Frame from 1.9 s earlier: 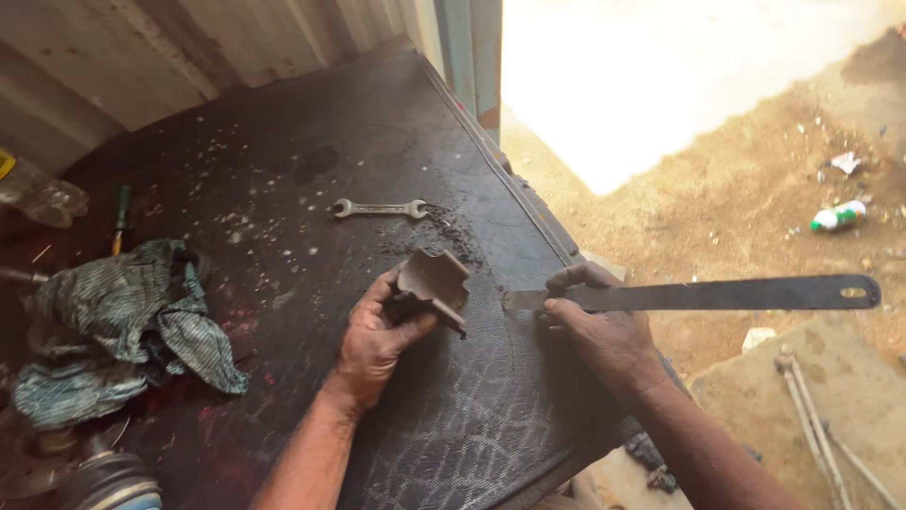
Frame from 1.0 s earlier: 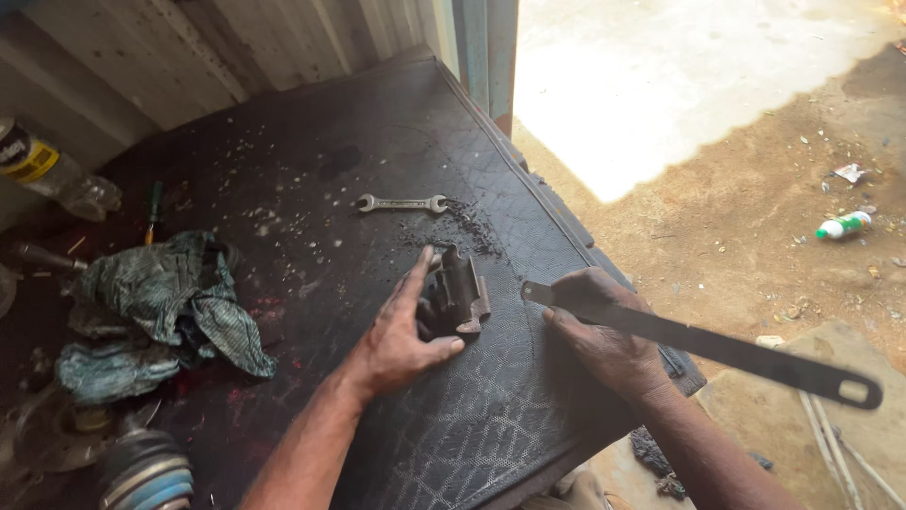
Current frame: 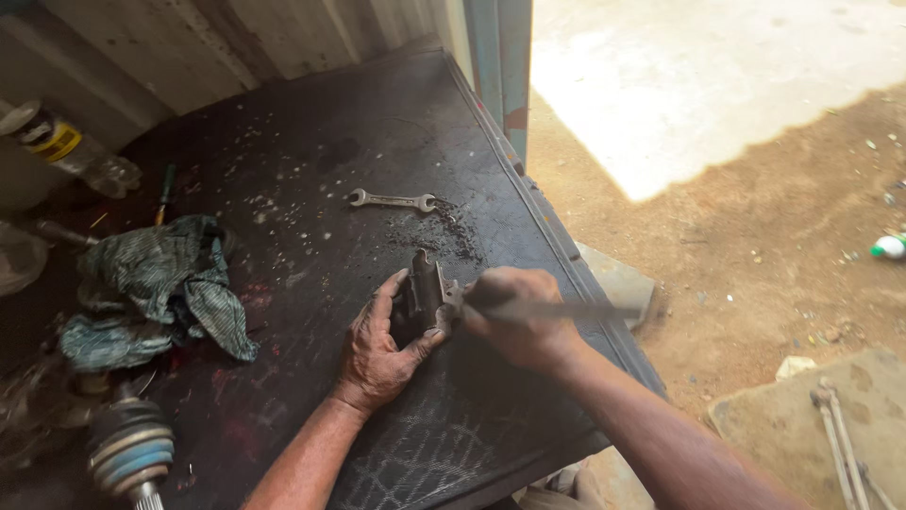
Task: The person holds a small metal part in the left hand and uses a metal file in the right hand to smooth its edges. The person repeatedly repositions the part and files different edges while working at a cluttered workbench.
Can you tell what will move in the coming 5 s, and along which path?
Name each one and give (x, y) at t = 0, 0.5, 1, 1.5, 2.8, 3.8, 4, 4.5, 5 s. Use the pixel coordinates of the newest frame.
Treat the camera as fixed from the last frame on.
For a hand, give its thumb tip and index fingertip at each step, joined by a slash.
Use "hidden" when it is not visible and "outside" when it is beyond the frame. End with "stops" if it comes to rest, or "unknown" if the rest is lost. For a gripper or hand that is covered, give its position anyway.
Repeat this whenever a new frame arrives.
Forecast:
curved rusty metal bracket: (425, 297) (424, 293) (417, 284) (416, 280) (424, 267) (425, 272) (424, 272) (410, 266) (414, 266)
long flat metal file blade: (549, 307) (571, 325) (560, 264) (580, 256) (542, 144) (546, 156) (545, 163) (555, 179) (539, 146)
left hand: (447, 336)/(407, 270) (439, 330)/(399, 272) (433, 312)/(416, 261) (419, 301)/(423, 254) (450, 286)/(401, 252) (442, 292)/(391, 257) (439, 289)/(393, 257) (429, 285)/(387, 255) (429, 284)/(388, 256)
right hand: (464, 315)/(480, 309) (465, 310)/(473, 295) (459, 286)/(469, 278) (456, 279)/(467, 270) (448, 246)/(449, 242) (439, 256)/(435, 254) (432, 248)/(427, 243) (420, 248)/(418, 239) (428, 237)/(424, 233)

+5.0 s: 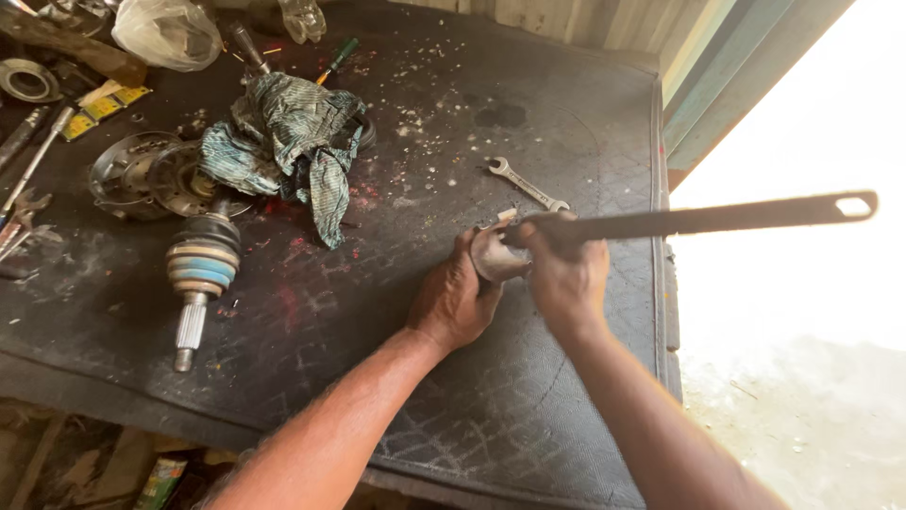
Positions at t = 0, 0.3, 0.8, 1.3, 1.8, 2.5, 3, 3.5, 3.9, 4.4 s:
curved rusty metal bracket: (497, 251) (493, 249) (495, 244) (493, 241) (499, 249) (496, 252) (499, 254) (491, 229) (444, 275) (349, 298)
long flat metal file blade: (689, 221) (691, 230) (688, 191) (690, 188) (693, 218) (682, 222) (714, 244) (766, 330) (749, 319) hidden
left hand: (499, 275)/(481, 228) (501, 274)/(483, 228) (496, 273)/(473, 223) (500, 265)/(480, 223) (504, 268)/(480, 221) (493, 274)/(480, 224) (496, 281)/(485, 226) (475, 241)/(474, 174) (425, 288)/(428, 243) (335, 308)/(319, 282)
right hand: (529, 236)/(527, 229) (520, 239)/(515, 230) (521, 213)/(514, 213) (518, 213)/(505, 213) (538, 213)/(538, 209) (527, 244)/(525, 242) (551, 268)/(548, 264) (599, 286)/(599, 282) (593, 286)/(589, 285) (470, 358)/(466, 342)

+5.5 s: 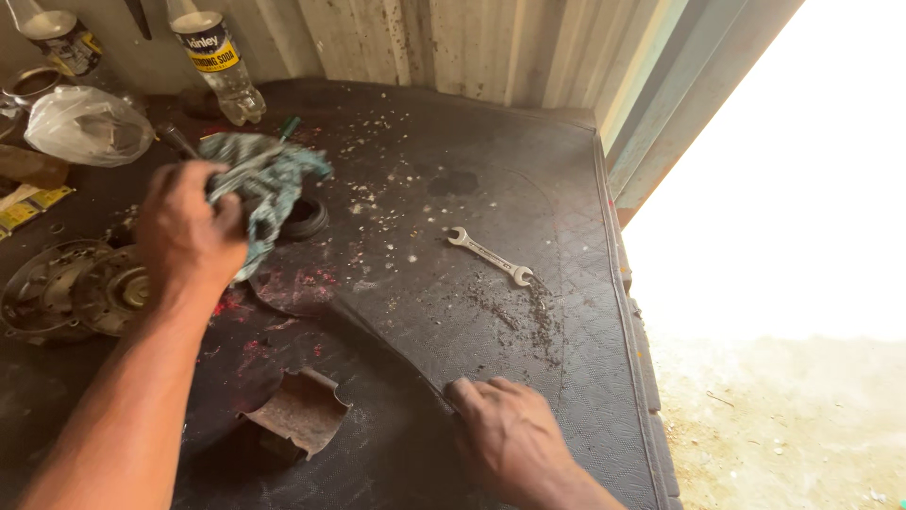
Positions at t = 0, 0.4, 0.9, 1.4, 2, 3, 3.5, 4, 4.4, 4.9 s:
long flat metal file blade: (403, 363) (504, 350) (464, 371) (537, 332) (538, 322) (549, 347) (535, 335) (706, 273) (604, 274) (482, 275)
double open-ended wrench: (490, 256) (490, 256) (470, 241) (363, 226) stops
striped green rag: (258, 184) (322, 206) (277, 193) stops
left hand: (226, 196)/(216, 173) (371, 190)/(382, 154) (454, 246)/(447, 234) (355, 232)/(344, 221) (362, 235)/(349, 228) (357, 237)/(343, 237) (352, 241)/(337, 237) (348, 243)/(334, 242) (345, 247)/(337, 220) (348, 422)/(333, 331)
right hand: (458, 422)/(462, 409) (544, 402)/(531, 376) (515, 429)/(516, 409) (563, 371)/(559, 353) (553, 345)/(555, 298) (586, 372)/(615, 408) (608, 382)/(570, 348) (739, 330)/(727, 315) (757, 315)/(742, 307) (489, 285)/(499, 259)

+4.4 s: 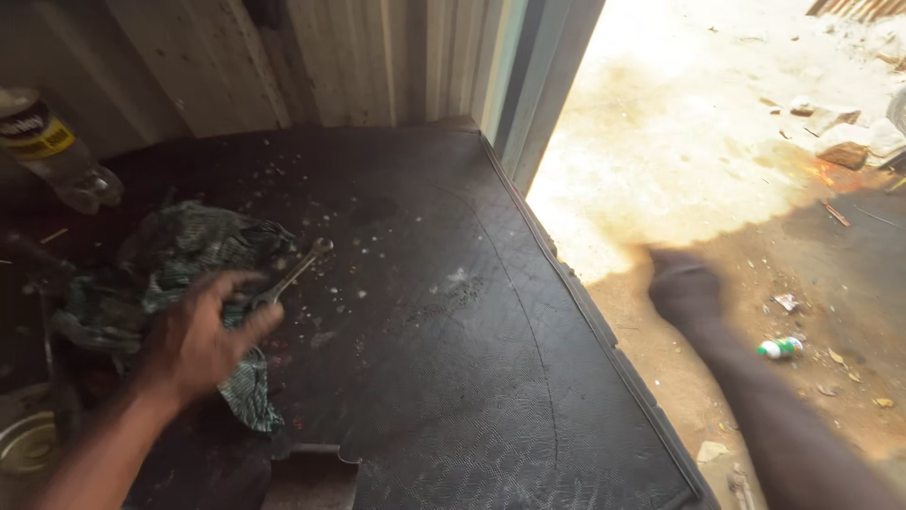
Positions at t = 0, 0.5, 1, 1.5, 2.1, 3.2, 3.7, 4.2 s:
curved rusty metal bracket: (313, 480) (313, 480) (313, 480) hidden hidden (339, 459) (498, 389) (479, 391)
long flat metal file blade: (531, 252) (429, 288) (402, 303) hidden hidden (399, 303) (596, 311) (575, 280)
striped green rag: (177, 276) (177, 276) (192, 278) (427, 223) (413, 240) (265, 247) stops
left hand: (278, 308)/(254, 285) (350, 486)/(292, 402) (219, 295)/(131, 238) (442, 340)/(435, 300) (415, 214)/(398, 228) (370, 474)/(238, 424) (508, 437)/(425, 325) (499, 431)/(417, 335)
right hand: (649, 246)/(635, 243) (440, 295)/(439, 269) (477, 343)/(481, 298) (482, 218)/(432, 216) (450, 242)/(393, 241) (451, 336)/(463, 331) (594, 388)/(575, 368) (481, 340)/(474, 323)

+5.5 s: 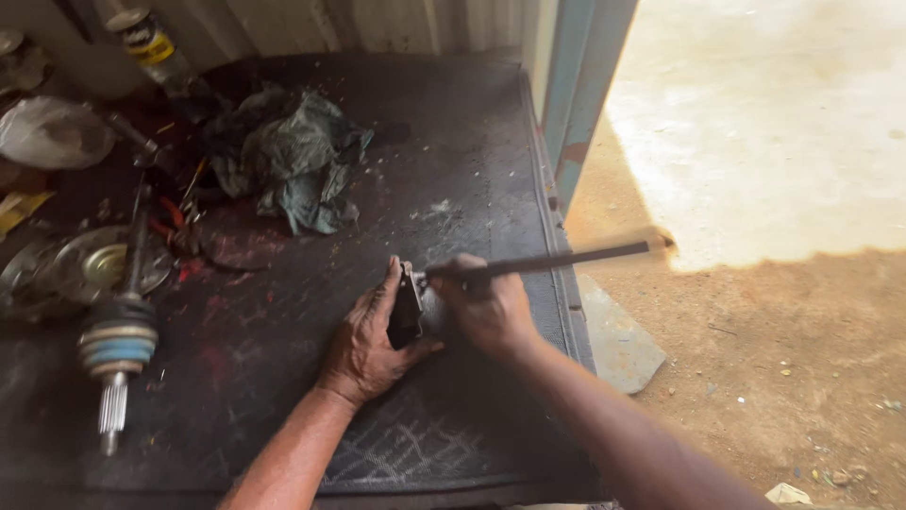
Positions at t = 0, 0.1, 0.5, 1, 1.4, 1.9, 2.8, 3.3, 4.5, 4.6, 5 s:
curved rusty metal bracket: (413, 309) (423, 305) (426, 301) (434, 304) (442, 301) (436, 302) (440, 300) (443, 299) (436, 260) (433, 259) (427, 257)
long flat metal file blade: (545, 261) (553, 329) (578, 236) (595, 273) (596, 276) (587, 274) (525, 377) (531, 304) (472, 296) (467, 286) (603, 314)
left hand: (442, 347)/(389, 254) (438, 345)/(386, 255) (445, 344)/(388, 249) (456, 348)/(399, 254) (463, 346)/(407, 252) (458, 343)/(401, 250) (448, 345)/(396, 250) (453, 342)/(403, 251) (449, 288)/(391, 235) stops
right hand: (436, 282)/(438, 276) (439, 322)/(435, 317) (454, 264)/(448, 250) (455, 276)/(448, 269) (467, 291)/(460, 284) (455, 276)/(448, 267) (532, 299)/(517, 267) (562, 228)/(590, 189) (490, 315)/(466, 283) (490, 301)/(465, 276) (473, 272)/(437, 261)

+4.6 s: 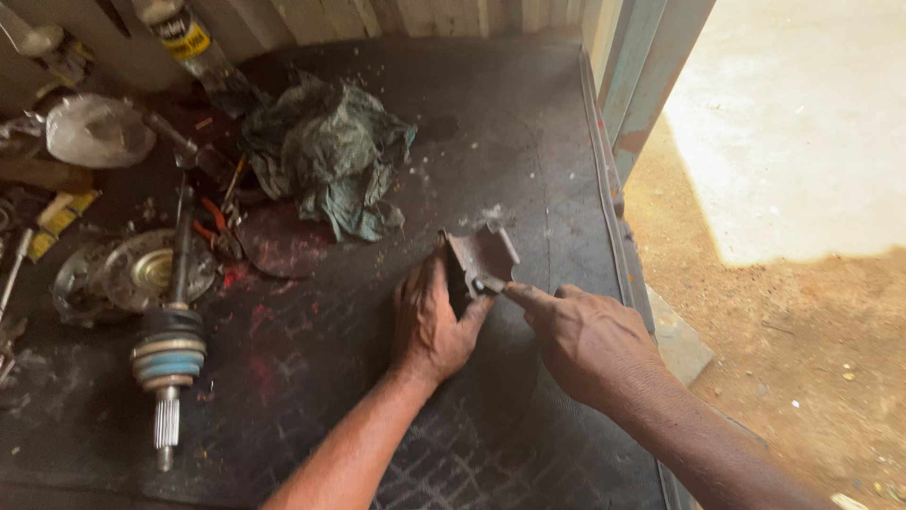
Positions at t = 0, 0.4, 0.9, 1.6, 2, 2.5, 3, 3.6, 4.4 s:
curved rusty metal bracket: (478, 264) (472, 262) (468, 258) (469, 261) (473, 259) (492, 255) (504, 257) (486, 279) (473, 285)
long flat metal file blade: (517, 296) (670, 335) (685, 351) (686, 359) (667, 363) (694, 402) (517, 280) (560, 310) (559, 311)
left hand: (495, 293)/(439, 238) (489, 294)/(432, 240) (475, 290)/(432, 238) (481, 289)/(426, 235) (475, 288)/(427, 233) (498, 291)/(449, 232) (506, 290)/(460, 217) (460, 281)/(467, 247) (475, 325)/(450, 242)
right hand: (543, 315)/(513, 284) (525, 283)/(484, 268) (511, 281)/(475, 261) (514, 295)/(486, 268) (513, 306)/(483, 270) (533, 305)/(500, 264) (557, 304)/(530, 281) (563, 318)/(571, 288) (563, 329)/(577, 290)

